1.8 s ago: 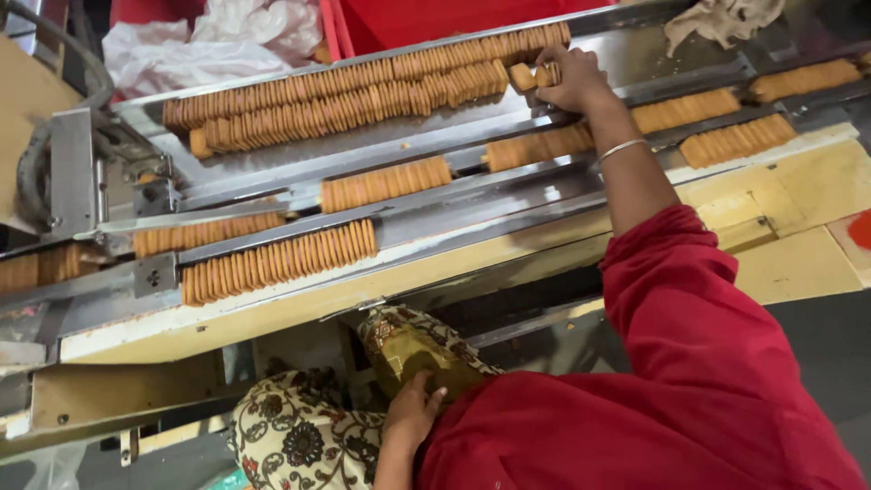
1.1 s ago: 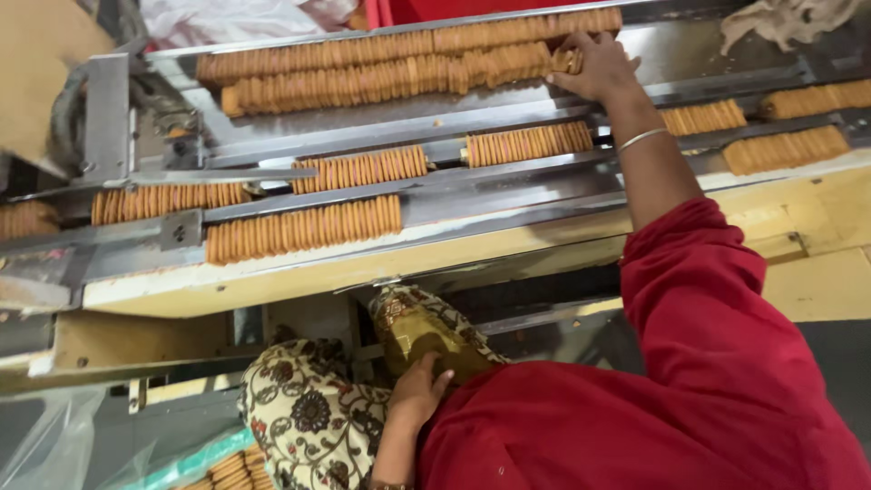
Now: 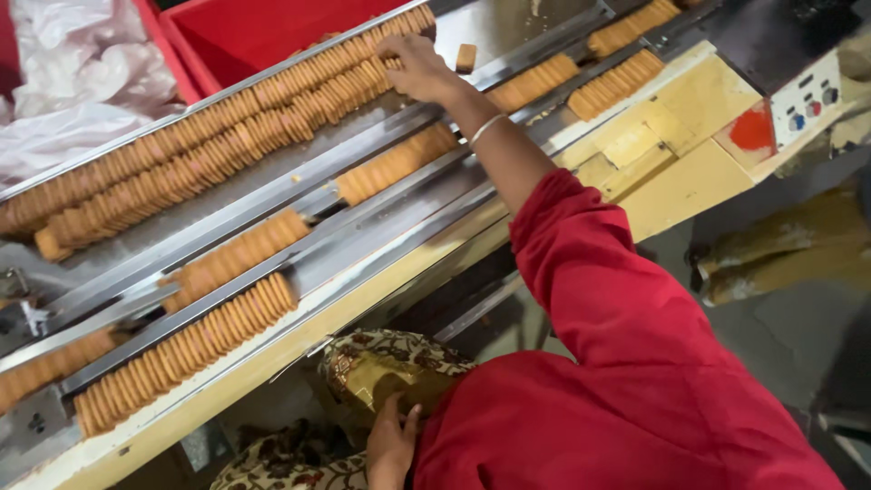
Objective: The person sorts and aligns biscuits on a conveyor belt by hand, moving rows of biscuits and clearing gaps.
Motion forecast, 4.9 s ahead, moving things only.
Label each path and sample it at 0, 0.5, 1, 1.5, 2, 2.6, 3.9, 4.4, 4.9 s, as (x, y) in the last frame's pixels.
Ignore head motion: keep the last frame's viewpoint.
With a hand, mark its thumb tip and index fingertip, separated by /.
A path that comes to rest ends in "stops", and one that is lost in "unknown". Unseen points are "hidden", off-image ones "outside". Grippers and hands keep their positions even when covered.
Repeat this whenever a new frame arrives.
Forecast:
small stack of biscuits: (386, 68) (397, 51) hidden hidden hidden hidden hidden hidden hidden
square biscuit: (465, 57) (465, 57) (451, 39) (438, 22) (426, 6) (428, 1) (376, 56) hidden hidden
left hand: (414, 408)/(396, 397) (415, 403)/(398, 389) (416, 405)/(398, 391) (414, 402)/(397, 389) (412, 402)/(395, 391) (411, 407)/(391, 395) outside outside outside
right hand: (387, 74)/(378, 50) (391, 74)/(387, 21) (449, 49)/(453, 16) (460, 6)/(464, 0) (435, 10)/outside (438, 9)/outside (361, 193)/(351, 194) (373, 140)/(358, 148) (371, 140)/(355, 148)

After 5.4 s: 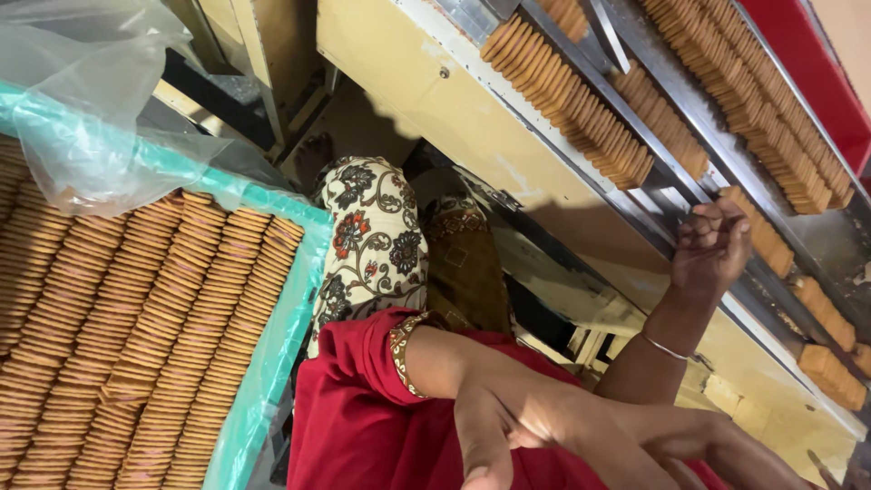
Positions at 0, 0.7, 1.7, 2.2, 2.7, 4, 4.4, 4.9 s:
left hand: (457, 440)/outside (466, 440)/outside (650, 479)/(703, 439) (602, 483)/(667, 444) (528, 320)/(535, 284) (497, 289)/(506, 257) (492, 287)/(499, 256) (494, 287)/(500, 253)
right hand: (751, 226)/(724, 207) (748, 225)/(719, 208) (726, 233)/(701, 215) (699, 237)/(684, 220) (695, 217)/(685, 209) (667, 194)/(675, 160) (683, 189)/(701, 162) (690, 183)/(692, 167)

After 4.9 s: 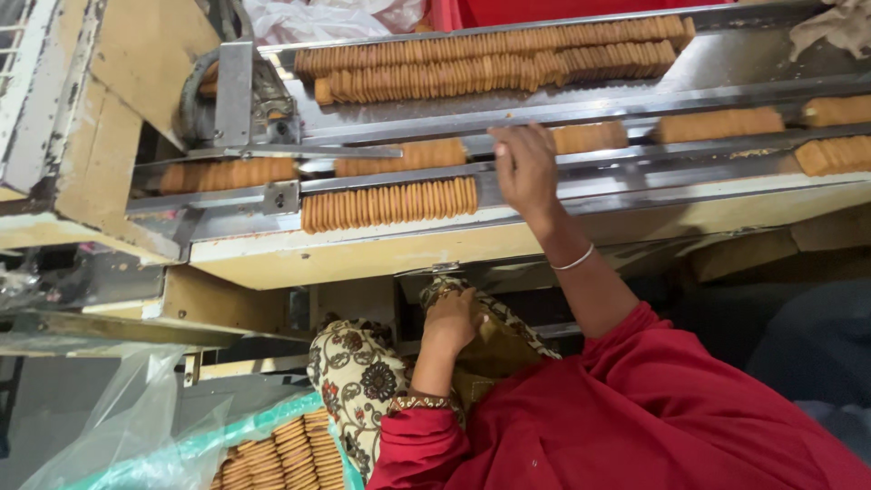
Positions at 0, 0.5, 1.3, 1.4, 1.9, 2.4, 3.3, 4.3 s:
right hand: (502, 145)/(493, 133) (497, 151)/(490, 141) (494, 151)/(487, 148) (494, 151)/(487, 148) (496, 154)/(481, 147) (497, 152)/(486, 158) (500, 155)/(489, 147) (514, 134)/(508, 133)

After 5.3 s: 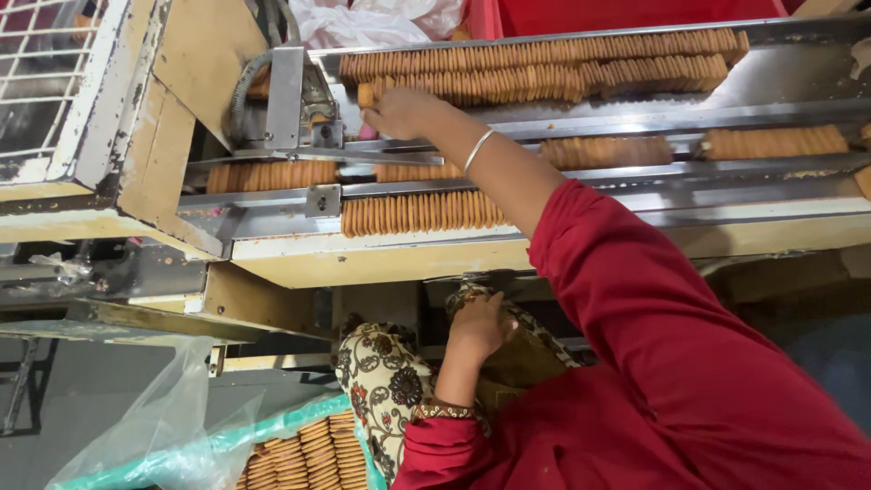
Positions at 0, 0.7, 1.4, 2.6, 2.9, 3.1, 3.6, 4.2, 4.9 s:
few golden biscuits: hidden (409, 98) (605, 143) hidden hidden hidden hidden hidden hidden
right hand: (363, 122)/(371, 132) (407, 80)/(408, 79) (613, 142)/(601, 121) (738, 132)/(729, 133) (573, 156)/(570, 142) (533, 169)/(531, 153) (562, 160)/(553, 158) (542, 176)/(543, 150) (552, 163)/(557, 141)

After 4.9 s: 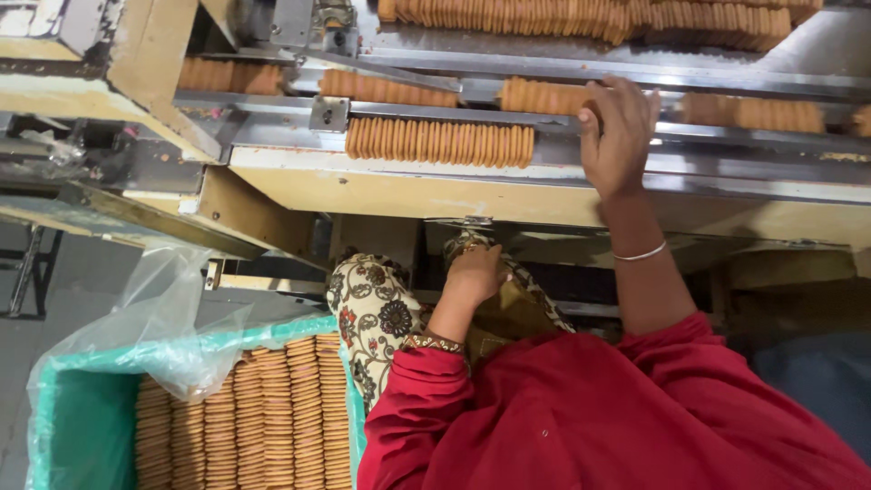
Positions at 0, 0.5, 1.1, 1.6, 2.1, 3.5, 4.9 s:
right hand: (582, 112)/(591, 90) (578, 111)/(578, 96) (581, 107)/(588, 95) (580, 118)/(612, 73) (561, 120)/(580, 85) (554, 130)/(567, 98) (576, 113)/(593, 93)

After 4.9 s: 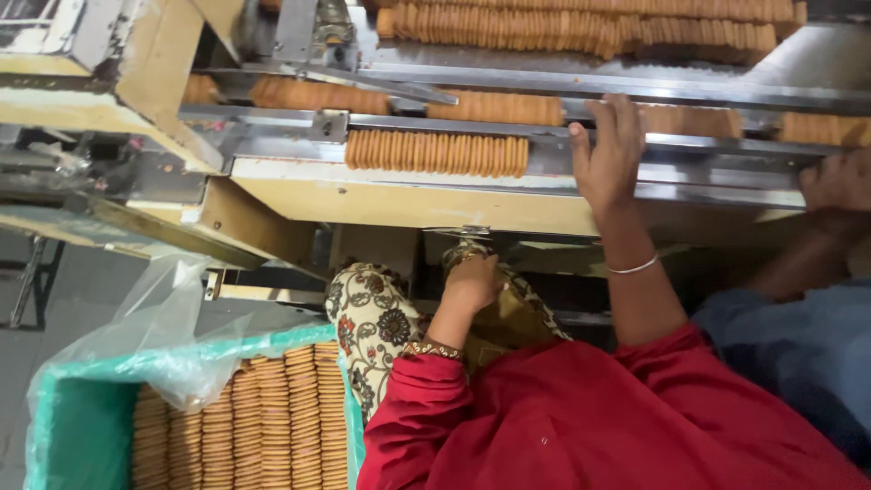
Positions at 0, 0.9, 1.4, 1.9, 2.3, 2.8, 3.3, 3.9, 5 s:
right hand: (571, 127)/(588, 107) (554, 118)/(564, 86) (498, 125)/(487, 117) (552, 123)/(540, 100) (547, 125)/(543, 102) (547, 126)/(542, 107) (549, 124)/(543, 105) (544, 132)/(539, 101) (539, 136)/(534, 107)

